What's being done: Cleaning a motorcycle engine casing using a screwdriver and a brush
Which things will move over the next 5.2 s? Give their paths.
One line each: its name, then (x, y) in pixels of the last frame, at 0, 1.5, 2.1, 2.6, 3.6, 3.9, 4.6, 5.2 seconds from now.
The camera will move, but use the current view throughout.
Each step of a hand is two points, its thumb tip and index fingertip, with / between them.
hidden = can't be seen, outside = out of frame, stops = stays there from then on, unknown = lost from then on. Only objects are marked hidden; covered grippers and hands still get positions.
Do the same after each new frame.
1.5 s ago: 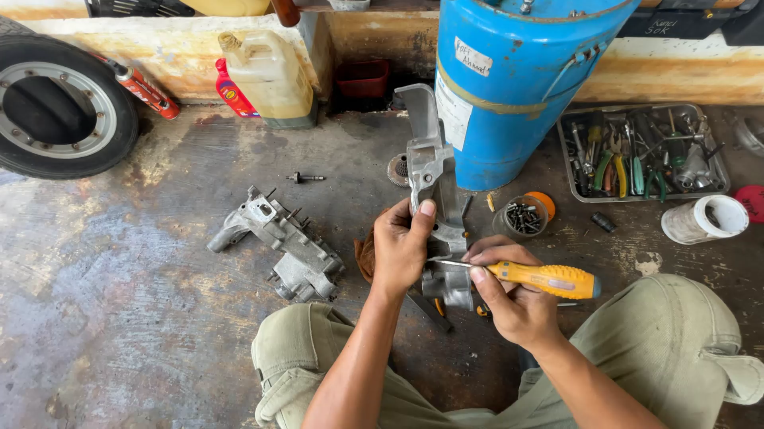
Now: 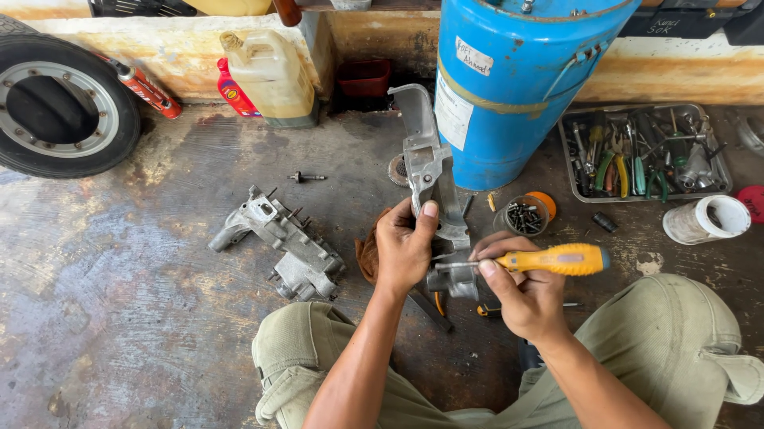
yellow-handled screwdriver: (531, 261) (524, 277) (525, 286) (524, 296) (526, 296) (524, 290) (564, 259) (516, 288)
left hand: (432, 204)/(431, 230) (431, 201)/(429, 231) (429, 201)/(430, 231) (409, 198)/(424, 218) (423, 198)/(427, 221) (425, 195)/(432, 221) (436, 208)/(434, 233) (418, 206)/(431, 217)
right hand: (485, 267)/(484, 264) (472, 272)/(469, 265) (472, 279)/(469, 273) (468, 284)/(473, 270) (473, 277)/(472, 270) (473, 274)/(469, 268) (511, 264)/(507, 257) (464, 282)/(467, 268)

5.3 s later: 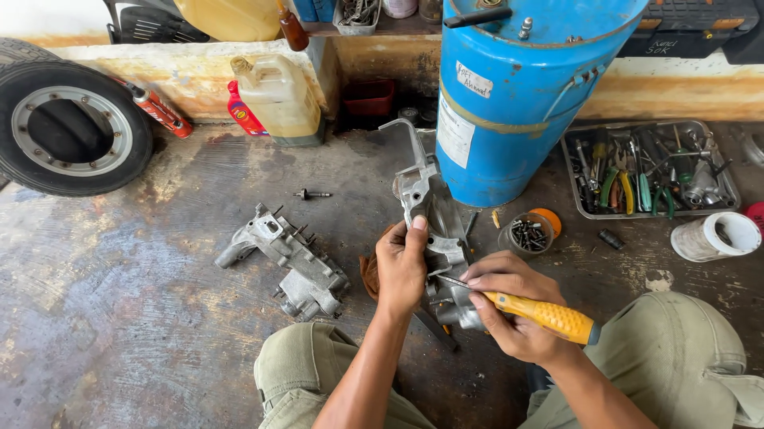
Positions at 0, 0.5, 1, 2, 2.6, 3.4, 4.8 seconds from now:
yellow-handled screwdriver: (523, 307) (525, 297) (531, 293) (534, 283) (530, 282) (524, 311) (525, 306)
left hand: (419, 221)/(431, 238) (426, 225)/(437, 232) (429, 226)/(434, 242) (433, 230)/(434, 249) (432, 229)/(435, 243) (427, 225)/(433, 241) (427, 224)/(434, 240)
right hand: (471, 301)/(473, 289) (470, 294)/(471, 285) (477, 289)/(482, 282) (482, 284)/(481, 284) (479, 280)/(478, 278) (469, 301)/(472, 292) (469, 298)/(474, 290)

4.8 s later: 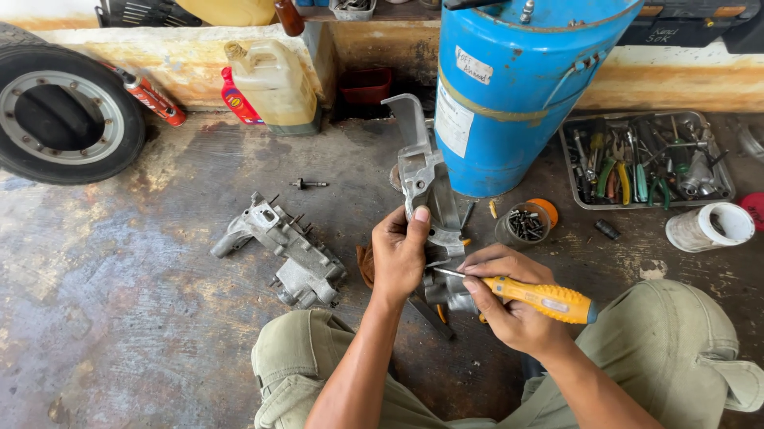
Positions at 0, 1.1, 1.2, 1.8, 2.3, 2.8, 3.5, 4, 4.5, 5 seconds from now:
yellow-handled screwdriver: (522, 293) (555, 290) (557, 290) (516, 293) (520, 287) (525, 286) (521, 291) (557, 299) (548, 295) (529, 279)
left hand: (423, 213)/(430, 229) (414, 211)/(429, 224) (417, 211)/(430, 226) (420, 209)/(433, 221) (421, 211)/(435, 217) (423, 212)/(434, 225) (423, 213)/(432, 228) (405, 212)/(418, 229) (409, 209)/(416, 232) (411, 210)/(422, 227)
right hand: (465, 286)/(471, 278) (498, 281)/(501, 272) (499, 280)/(502, 273) (460, 285)/(468, 269) (462, 283)/(470, 273) (464, 282)/(471, 274) (466, 288)/(468, 280) (494, 289)/(497, 280) (484, 289)/(489, 276) (476, 285)/(489, 274)

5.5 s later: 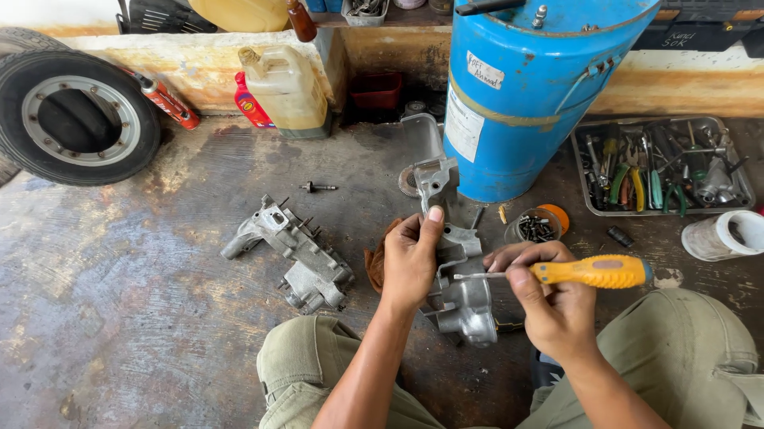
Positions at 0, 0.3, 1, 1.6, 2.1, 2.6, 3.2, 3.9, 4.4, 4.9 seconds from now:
large silver engine casing: (452, 236) (450, 250) (437, 251) (447, 264) (447, 245) (455, 231) stops
yellow-handled screwdriver: (563, 273) (580, 262) (497, 266) (516, 249) (574, 240) (592, 234) stops
left hand: (435, 213)/(446, 231) (447, 218)/(437, 242) (418, 215)/(430, 237) (442, 236)/(436, 237) (341, 211)/(333, 216) (345, 212)/(362, 218) (360, 207)/(368, 212) stops
right hand: (512, 274)/(518, 267) (535, 256)/(536, 236) (457, 275)/(483, 249) (468, 262)/(494, 240) (516, 236)/(545, 222) (534, 225)/(565, 211) (533, 215)/(558, 206) (533, 214)/(557, 204) (533, 215)/(557, 205) (532, 221)/(557, 207)

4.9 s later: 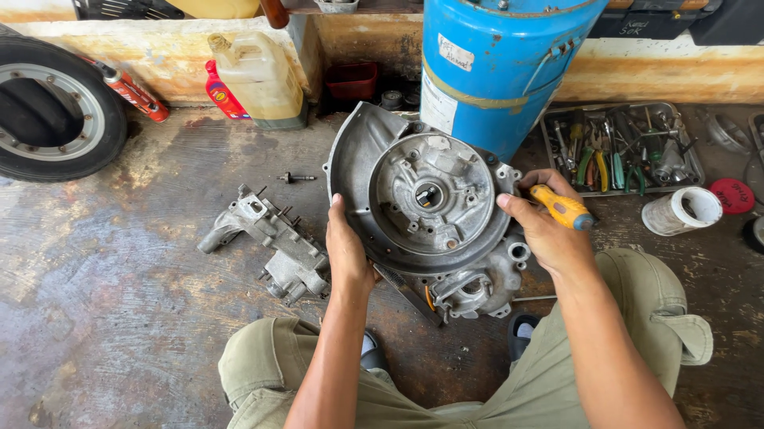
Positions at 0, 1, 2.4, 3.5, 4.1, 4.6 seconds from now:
large silver engine casing: (431, 209) (479, 290) stops
yellow-handled screwdriver: (555, 204) (564, 197) (490, 295) (486, 303) stops
left hand: (334, 191)/(344, 202) (436, 235)/(429, 224) (430, 228)/(425, 242) stops
right hand: (502, 199)/(524, 186) (522, 213)/(521, 184) (465, 266)/(479, 265) (460, 276)/(480, 275) (469, 269)/(485, 266) (468, 271)/(482, 268)

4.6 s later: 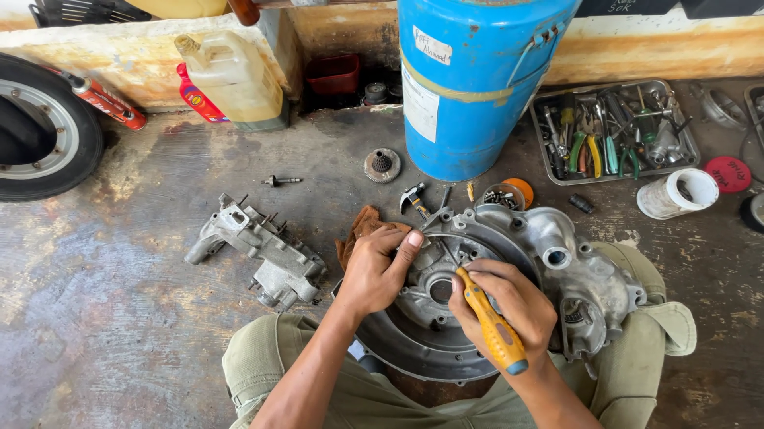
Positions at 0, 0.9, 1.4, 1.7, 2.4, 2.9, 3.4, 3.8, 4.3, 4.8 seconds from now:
large silver engine casing: (472, 293) (471, 293) (467, 294) (471, 302) (466, 302) (466, 300) (469, 296) (470, 295) (462, 288) (425, 278)
yellow-handled screwdriver: (483, 309) (481, 307) (546, 323) (528, 316) (491, 337) (552, 328) (590, 325) (640, 302) (638, 313) (572, 332)
left hand: (418, 235)/(413, 249) (417, 233)/(414, 247) (384, 218)/(390, 262) (380, 213)/(401, 231) (407, 248)/(404, 267) (405, 246)/(398, 268) (407, 242)/(400, 266) (407, 242)/(403, 263) (405, 232)/(405, 243) (369, 212)/(368, 226)
right hand: (458, 277)/(472, 275) (454, 280)/(469, 273) (503, 290)/(526, 281) (485, 286)/(511, 277) (454, 318)/(462, 304) (510, 303)/(524, 294) (520, 286)/(542, 279) (520, 285)/(557, 266) (522, 292)/(539, 280) (496, 317)/(511, 303)

